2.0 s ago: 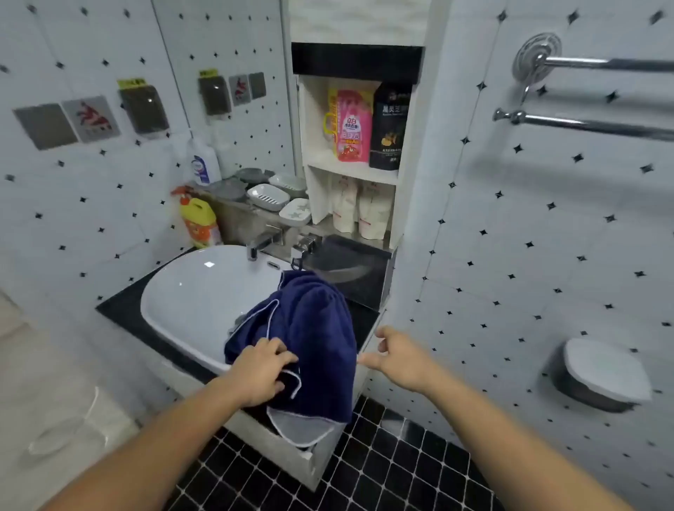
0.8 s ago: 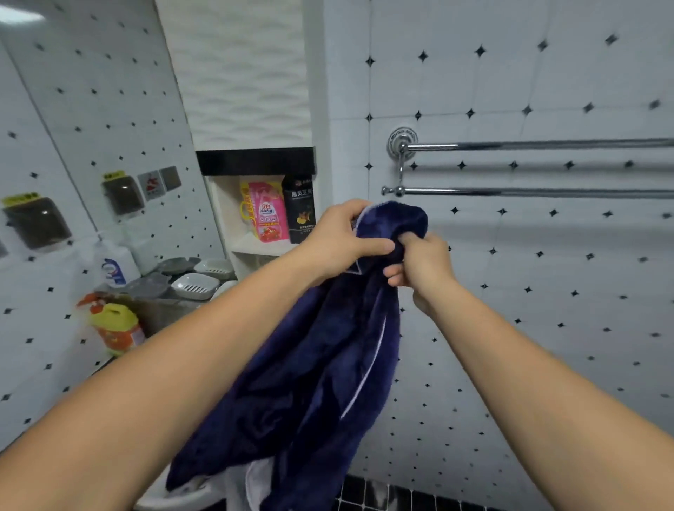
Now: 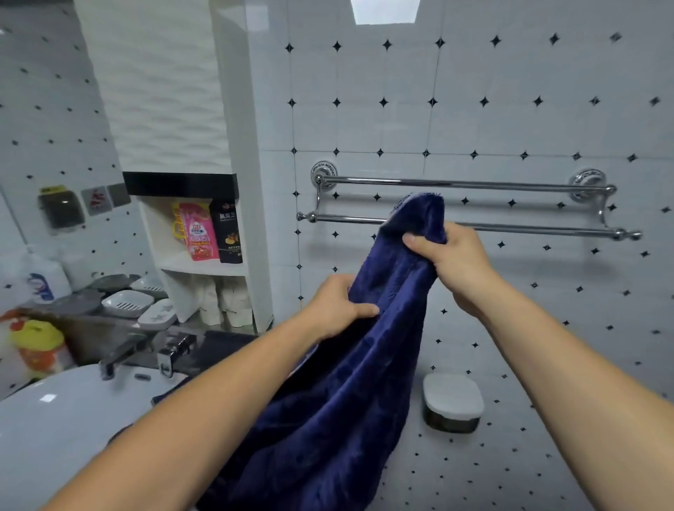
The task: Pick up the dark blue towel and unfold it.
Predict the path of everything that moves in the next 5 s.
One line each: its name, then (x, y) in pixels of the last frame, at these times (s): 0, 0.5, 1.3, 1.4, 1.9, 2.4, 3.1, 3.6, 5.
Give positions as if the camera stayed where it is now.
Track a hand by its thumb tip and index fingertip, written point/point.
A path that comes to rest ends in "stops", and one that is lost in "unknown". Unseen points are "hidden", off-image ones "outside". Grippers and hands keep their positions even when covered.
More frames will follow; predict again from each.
dark blue towel: (348, 395) (317, 370) (351, 364) (359, 354) (414, 363) (489, 367) (445, 360) (411, 399) (404, 411)
left hand: (377, 311)/(378, 296) (352, 234)/(353, 234) (302, 267)/(307, 266) (316, 248)/(320, 246) (471, 225)/(460, 183) (481, 184)/(465, 199) (371, 149)/(364, 156) (341, 212)/(332, 221) (399, 281)/(410, 292)
right hand: (404, 237)/(407, 238) (372, 268)/(386, 225) (448, 236)/(455, 238) (454, 250)/(462, 249) (457, 202)/(462, 199) (464, 223)/(491, 203) (489, 361)/(489, 345) (517, 347)/(537, 366) (373, 304)/(385, 270)

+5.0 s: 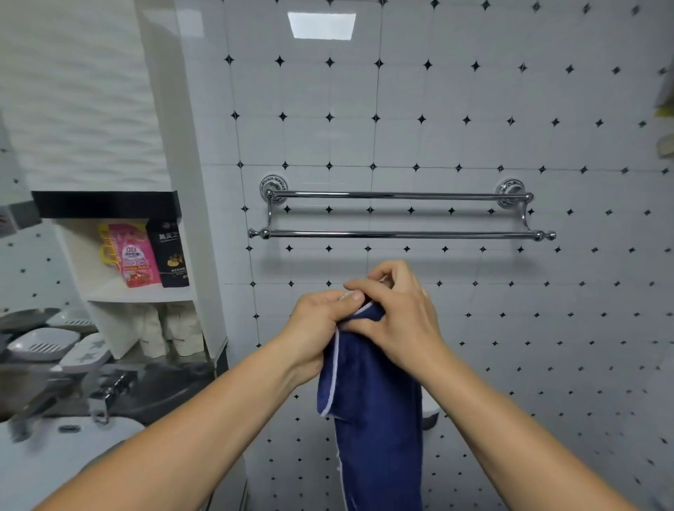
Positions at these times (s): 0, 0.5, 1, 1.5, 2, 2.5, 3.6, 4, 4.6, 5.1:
dark blue towel: (377, 427) (349, 427) (348, 438) (367, 424) (349, 429) (304, 422) (352, 421) (344, 437) (333, 446) (343, 452)
left hand: (361, 297)/(372, 306) (344, 296)/(354, 307) (346, 367)/(337, 326) (329, 329)/(331, 322) (322, 297)/(324, 286) (237, 280)/(236, 271) (241, 309)/(236, 301) (235, 307)/(231, 303) (258, 306)/(253, 303) (253, 316)/(247, 311)
right hand: (337, 322)/(346, 286) (358, 309)/(380, 321) (355, 309)/(371, 317) (365, 319)/(380, 323) (370, 382)/(385, 380) (394, 364)/(407, 352) (445, 308)/(453, 301) (426, 347)/(438, 323) (413, 389)/(446, 368) (443, 360)/(455, 345)

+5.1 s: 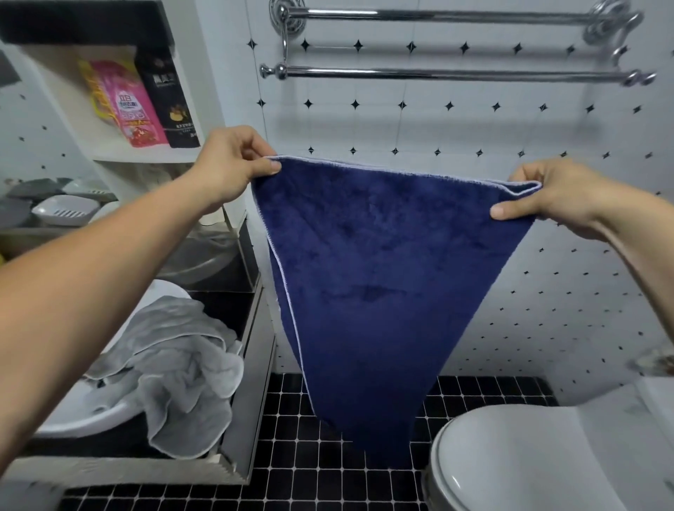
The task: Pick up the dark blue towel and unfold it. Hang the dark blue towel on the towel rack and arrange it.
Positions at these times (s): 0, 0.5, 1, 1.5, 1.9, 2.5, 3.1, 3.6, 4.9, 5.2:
dark blue towel: (374, 300) (375, 288) (413, 240) (426, 206) (407, 175) (418, 92) (429, 64) (427, 70) (407, 131) (400, 145)
left hand: (276, 169)/(269, 161) (267, 171)/(261, 165) (284, 135)/(290, 131) (306, 113)/(296, 114) (310, 116)/(310, 108) (339, 28)/outside (332, 4)/outside (337, 30)/(339, 8) (331, 143)/(327, 153) (324, 187)/(318, 199)
right hand: (489, 218)/(506, 202) (492, 196)/(498, 184) (555, 109)/(556, 110) (547, 117)/(545, 117) (512, 116)/(531, 108) (534, 35)/(547, 9) (534, 10)/outside (537, 17)/(527, 44) (490, 147)/(486, 168) (473, 193)/(473, 214)

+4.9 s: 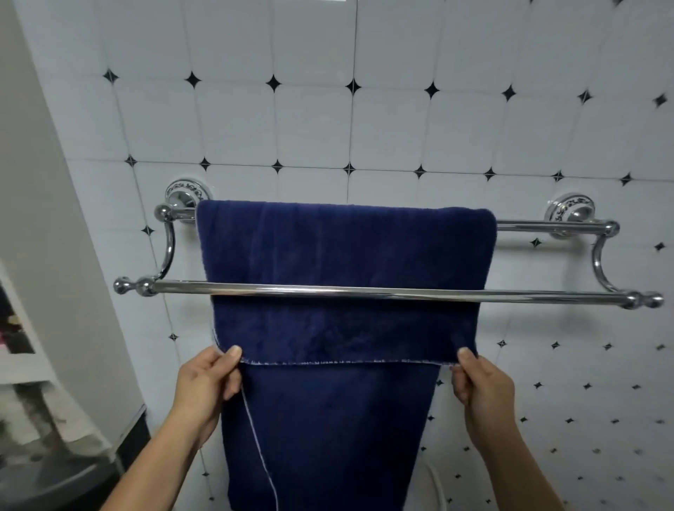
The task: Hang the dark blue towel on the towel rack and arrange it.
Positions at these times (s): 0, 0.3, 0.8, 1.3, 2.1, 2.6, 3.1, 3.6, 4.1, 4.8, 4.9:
dark blue towel: (342, 337) (340, 346) (336, 354) (318, 379) (342, 366) (347, 353) (349, 359) (338, 356) (339, 355) (350, 339) (352, 336)
left hand: (240, 349)/(228, 370) (229, 408)/(216, 431) (219, 498)/(220, 508) (118, 321)/(130, 327) (210, 226)/(204, 218) (210, 192)/(217, 210) (223, 205)/(214, 211) (223, 232)/(192, 238) (209, 191)/(198, 217) (224, 395)/(209, 379) (236, 398)/(218, 374)
right hand: (459, 351)/(458, 387) (446, 410)/(450, 449) (449, 502)/outside (512, 309)/(498, 342) (483, 227)/(480, 210) (461, 214)/(457, 215) (482, 223)/(486, 226) (471, 241)/(483, 252) (466, 260)/(478, 263) (418, 389)/(430, 384) (404, 401)/(418, 386)

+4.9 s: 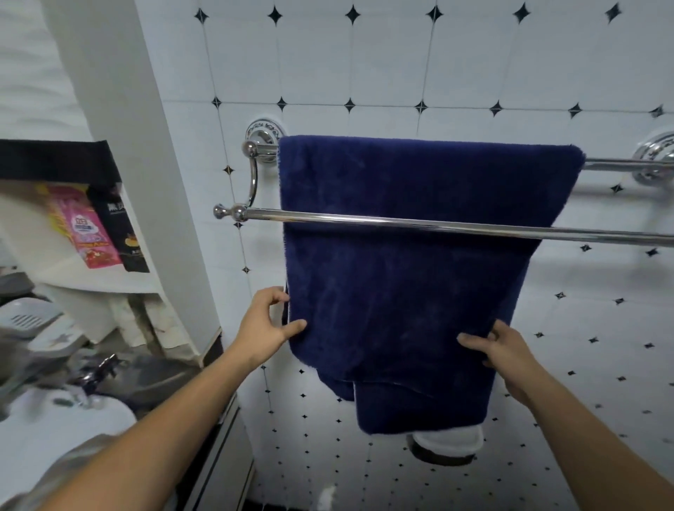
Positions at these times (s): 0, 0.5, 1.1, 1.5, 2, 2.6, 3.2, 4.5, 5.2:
dark blue towel: (409, 276) (398, 270) (384, 265) (384, 265) (394, 290) (399, 287) (444, 278) (419, 283) (422, 286)
left hand: (305, 321)/(289, 300) (308, 322)/(308, 318) (285, 326)/(291, 340) (283, 371)/(273, 375) (295, 368)/(277, 373) (289, 280)/(277, 302) (318, 149)/(281, 135) (321, 159)/(310, 158) (310, 179)/(312, 180)
right hand: (455, 337)/(470, 325) (429, 434)/(437, 400) (437, 419)/(442, 390) (449, 413)/(451, 393) (518, 440)/(509, 427) (584, 169)/(585, 167) (576, 121)/(621, 102) (563, 184)/(566, 181) (554, 139)/(577, 140)

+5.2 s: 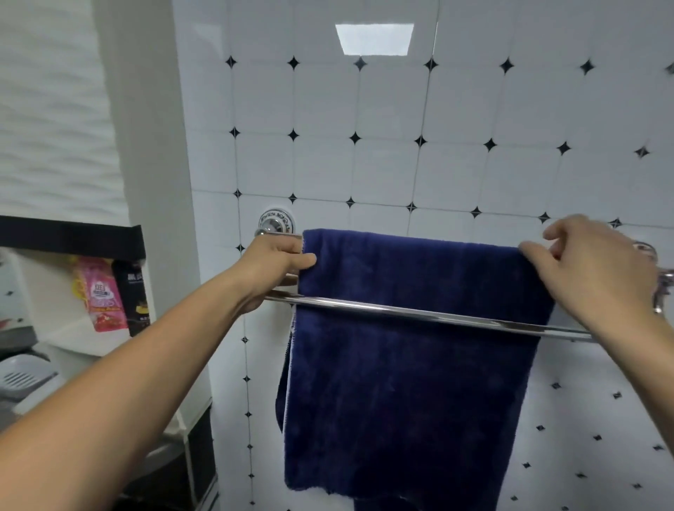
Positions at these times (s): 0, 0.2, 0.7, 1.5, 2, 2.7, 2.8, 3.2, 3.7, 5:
dark blue towel: (411, 371) (405, 369) (397, 367) (406, 357) (396, 366) (410, 368) (421, 368) (425, 377) (430, 372) (416, 362)
left hand: (311, 263)/(313, 263) (295, 266)/(316, 256) (308, 255)/(312, 253) (303, 256)/(299, 253) (301, 253)/(297, 253) (318, 263)/(310, 268) (317, 284)/(303, 287) (330, 250)/(322, 259) (324, 259)/(312, 263) (305, 260)/(302, 263)
right hand: (523, 244)/(544, 245) (358, 235)/(350, 217) (319, 208)/(324, 208) (437, 231)/(439, 230) (516, 265)/(519, 259) (539, 293)/(537, 287) (554, 303)/(551, 298) (558, 272)/(557, 277) (561, 274)/(560, 280) (566, 281)/(569, 287)

